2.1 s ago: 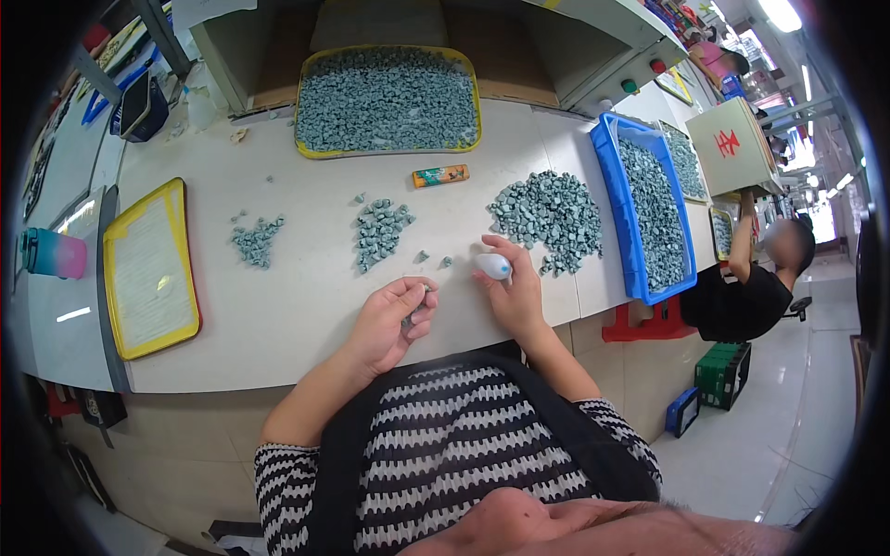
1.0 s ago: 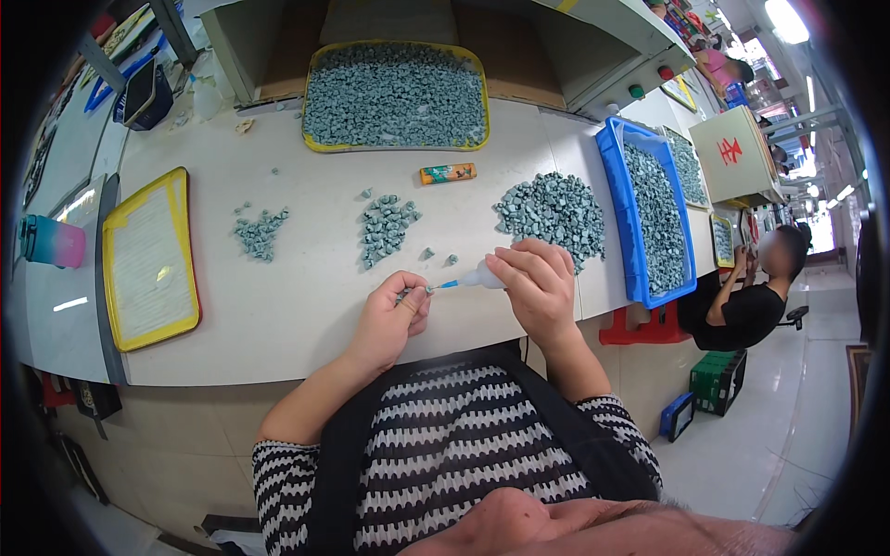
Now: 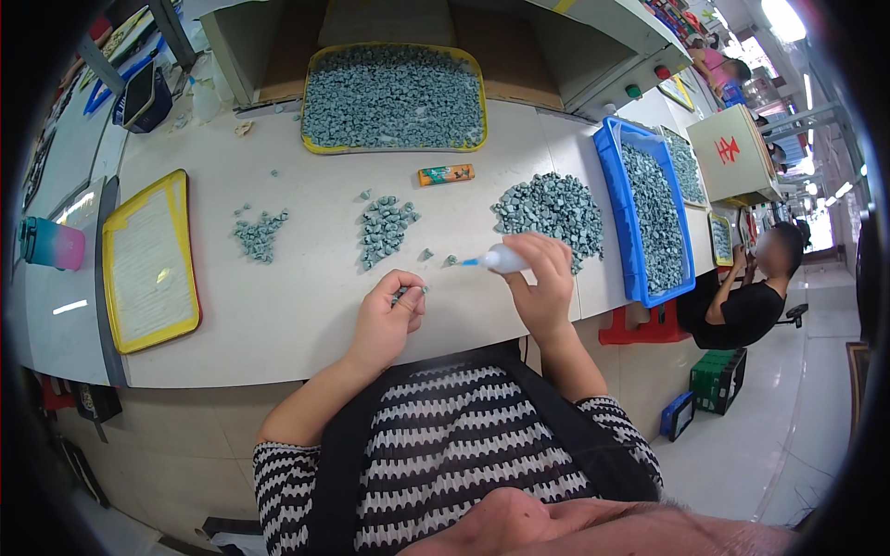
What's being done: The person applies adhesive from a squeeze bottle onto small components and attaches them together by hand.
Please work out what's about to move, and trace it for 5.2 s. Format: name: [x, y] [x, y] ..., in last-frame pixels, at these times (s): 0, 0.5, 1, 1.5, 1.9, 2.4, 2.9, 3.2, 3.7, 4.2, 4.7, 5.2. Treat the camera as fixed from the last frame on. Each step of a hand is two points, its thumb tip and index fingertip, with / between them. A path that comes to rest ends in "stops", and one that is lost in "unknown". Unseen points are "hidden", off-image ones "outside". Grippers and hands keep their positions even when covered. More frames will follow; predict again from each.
white glue squeeze bottle with blue nozzle: [503, 259] [443, 255] stops
handful of small gray-green components: [398, 295] [377, 296] [362, 297] [343, 306] [344, 291] [355, 282] [356, 282] [356, 283] [369, 289] [368, 292] [369, 312] [370, 293]
small gray-green component: [424, 291] [400, 292] [383, 293] [365, 303] [365, 286] [376, 274] [377, 275] [378, 275] [391, 288] stops
small gray-green component: hidden hidden hidden [394, 326] [394, 326] [390, 314] [387, 303] [385, 297] [404, 279] [396, 288] stops
right hand: [502, 267]/[506, 249] [461, 254]/[466, 236] [465, 257]/[460, 247] [417, 299]/[410, 297] [398, 311]/[392, 302] [396, 325]/[379, 321] [394, 329]/[379, 322] [404, 310]/[392, 299] [406, 283]/[401, 274] [400, 291]/[397, 282] [401, 291]/[397, 285] [397, 294]/[400, 293]

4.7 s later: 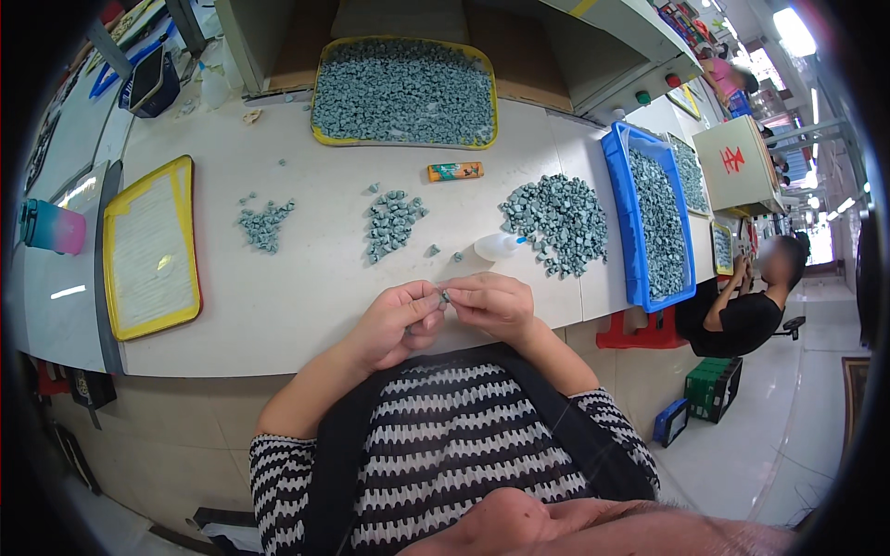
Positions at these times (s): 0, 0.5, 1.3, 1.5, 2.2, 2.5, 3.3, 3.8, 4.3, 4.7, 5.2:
white glue squeeze bottle with blue nozzle: [496, 247] [496, 247] [494, 249] [499, 254] [489, 272] [489, 272] [491, 267] [490, 251] stops
handful of small gray-green components: [410, 328] [413, 302] [423, 309] [428, 302] hidden hidden hidden [408, 297] [407, 302] stops
small gray-green component: [441, 297] [442, 301] [408, 248] stops
small gray-green component: [445, 297] [445, 301] [408, 248] stops
small gray-green component: hidden hidden hidden [440, 283] [429, 281] [428, 280] [424, 278] stops
small gray-green component: hidden hidden hidden hidden hidden hidden hidden hidden hidden [546, 226] [442, 271]
left hand: [433, 295]/[439, 303] [433, 299]/[432, 307] [431, 285]/[444, 283] [433, 283]/[443, 284] [418, 274]/[422, 283] [417, 272]/[419, 285] [414, 271]/[417, 286] [416, 271]/[422, 278] stops
right hand: [453, 301]/[452, 292] [448, 304]/[453, 303] [483, 261]/[499, 232] [481, 267]/[495, 237] [496, 273]/[496, 252] [509, 272]/[500, 253] [507, 269]/[504, 248] [495, 254]/[504, 230] [526, 232]/[523, 221] [544, 237]/[547, 224] [455, 284]/[454, 269]

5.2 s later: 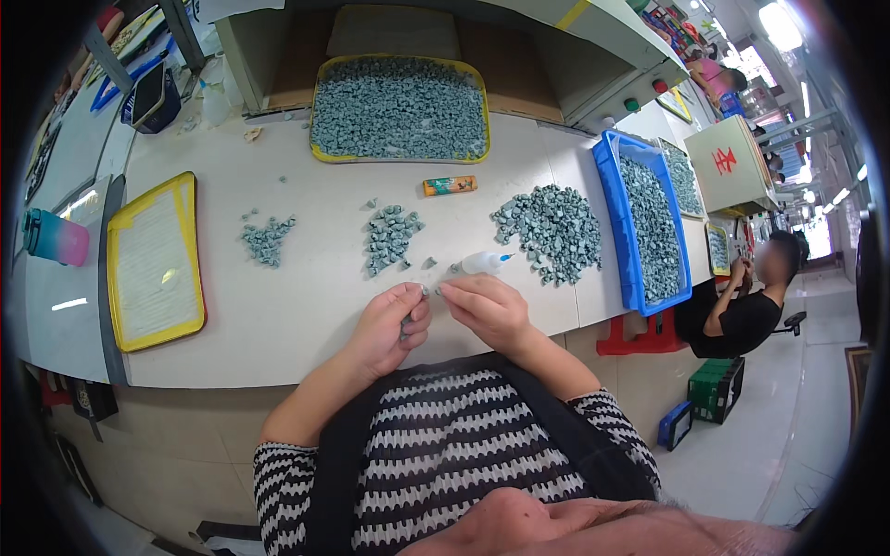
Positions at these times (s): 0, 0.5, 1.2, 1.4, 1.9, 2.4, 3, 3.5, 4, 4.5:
white glue squeeze bottle with blue nozzle: [483, 264] [483, 264] [483, 264] [485, 262] [469, 267] [487, 276] [483, 284] [485, 283] [500, 265] [477, 259]
small gray-green component: [424, 291] [427, 294] [411, 271] [407, 264] stops
small gray-green component: [438, 289] [430, 292] [412, 270] [407, 264] stops
left hand: [416, 288]/[420, 299] [418, 289]/[419, 304] [412, 284]/[421, 284] [423, 292]/[431, 293] [411, 276]/[434, 287] [415, 288]/[429, 288] [410, 280]/[416, 293] [412, 280]/[425, 285] [414, 281]/[427, 282] [409, 281]/[417, 283]
right hand: [452, 302]/[449, 287] [441, 306]/[438, 291] [507, 283]/[518, 266] [480, 276]/[499, 245] [465, 275]/[472, 250] [483, 285]/[489, 255] [503, 287]/[492, 269] [507, 290]/[492, 270] [501, 276]/[504, 256] [509, 247]/[505, 228]

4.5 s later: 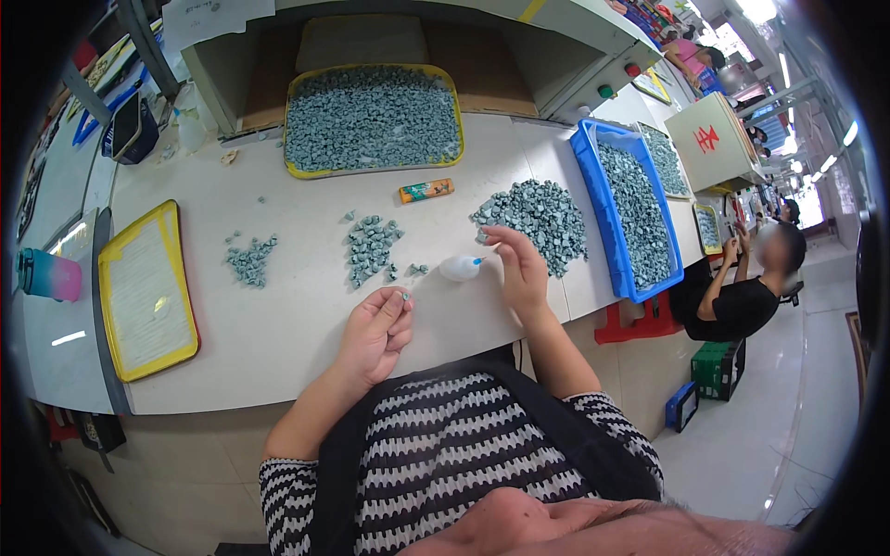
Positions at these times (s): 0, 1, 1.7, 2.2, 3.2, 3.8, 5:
small gray-green component: [406, 296] hidden [414, 301] [415, 305] [418, 302] hidden [409, 272]
small gray-green component: hidden hidden [432, 300] [419, 304] [420, 302] hidden [409, 272]
right hand: [494, 250]/[488, 232] [505, 244]/[498, 226] [444, 302]/[439, 290] [434, 317]/[428, 301] [430, 313]/[425, 299] [442, 301]/[436, 274] [446, 290]/[447, 258]

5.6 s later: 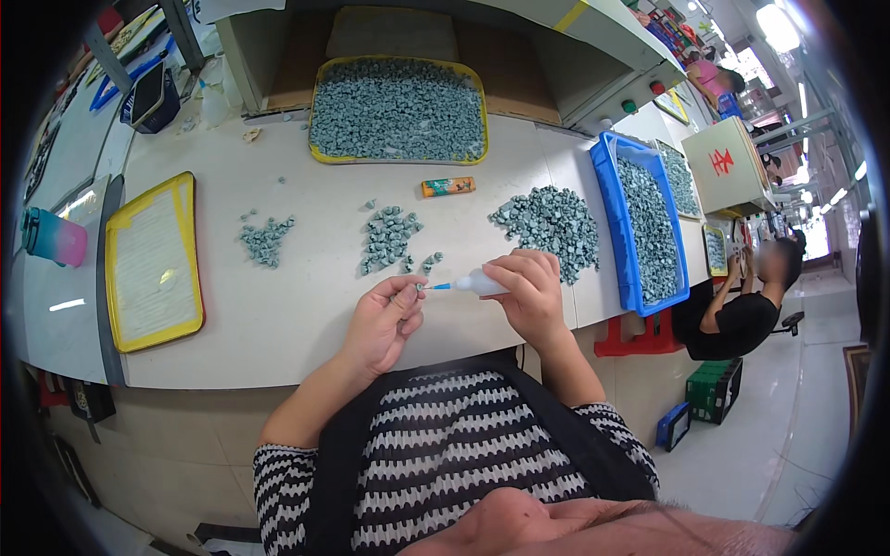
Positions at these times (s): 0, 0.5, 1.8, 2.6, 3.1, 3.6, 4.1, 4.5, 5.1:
handful of small gray-green components: hidden hidden hidden hidden [402, 332] [401, 338] [400, 327] [399, 319] [398, 307]
small gray-green component: [420, 288] [421, 290] [420, 288] [424, 292] [427, 295] [430, 302] [435, 305] [434, 301] [435, 291]
small gray-green component: hidden hidden [512, 240] [441, 297] [430, 292] [433, 301] [438, 305] [437, 301] [438, 291]
left hand: [409, 288]/[423, 282] [410, 289]/[420, 281] [411, 288]/[418, 287] [415, 291]/[422, 292] [416, 293]/[425, 298] [417, 300]/[423, 309] [423, 303]/[419, 310] [421, 300]/[419, 310] [424, 297]/[421, 302]
right hand: [488, 291]/[491, 267] [499, 289]/[488, 274] [519, 256]/[515, 242] [450, 318]/[448, 304] [439, 299]/[439, 286] [440, 307]/[443, 298] [442, 308]/[445, 300] [442, 305]/[446, 298] [442, 300]/[440, 294]

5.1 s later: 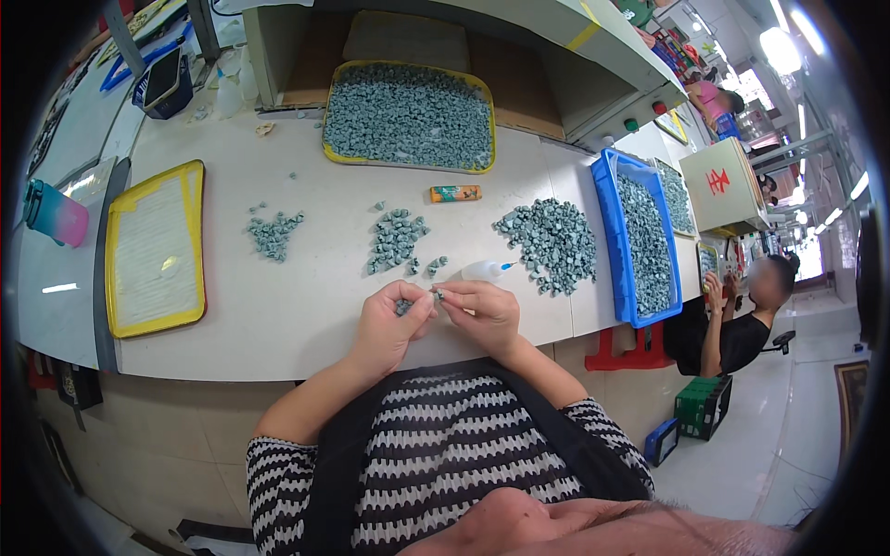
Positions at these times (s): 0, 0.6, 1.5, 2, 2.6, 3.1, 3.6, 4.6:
white glue squeeze bottle with blue nozzle: [483, 272] [483, 272] [483, 272] [503, 292] [496, 286] [502, 299] [523, 283] [516, 298]
left hand: [427, 300]/[424, 304] [411, 298]/[407, 303] [430, 303]/[425, 306] [405, 279]/[408, 284] [443, 291]/[450, 297] [444, 290]/[456, 288] [451, 292]/[459, 290] [449, 292]/[456, 298]
right hand: [444, 304]/[443, 298] [427, 307]/[427, 299] [450, 315]/[444, 299] [502, 323]/[511, 305] [492, 301]/[505, 273] [499, 313]/[508, 282] [522, 296]/[536, 273] [537, 303]/[528, 288]

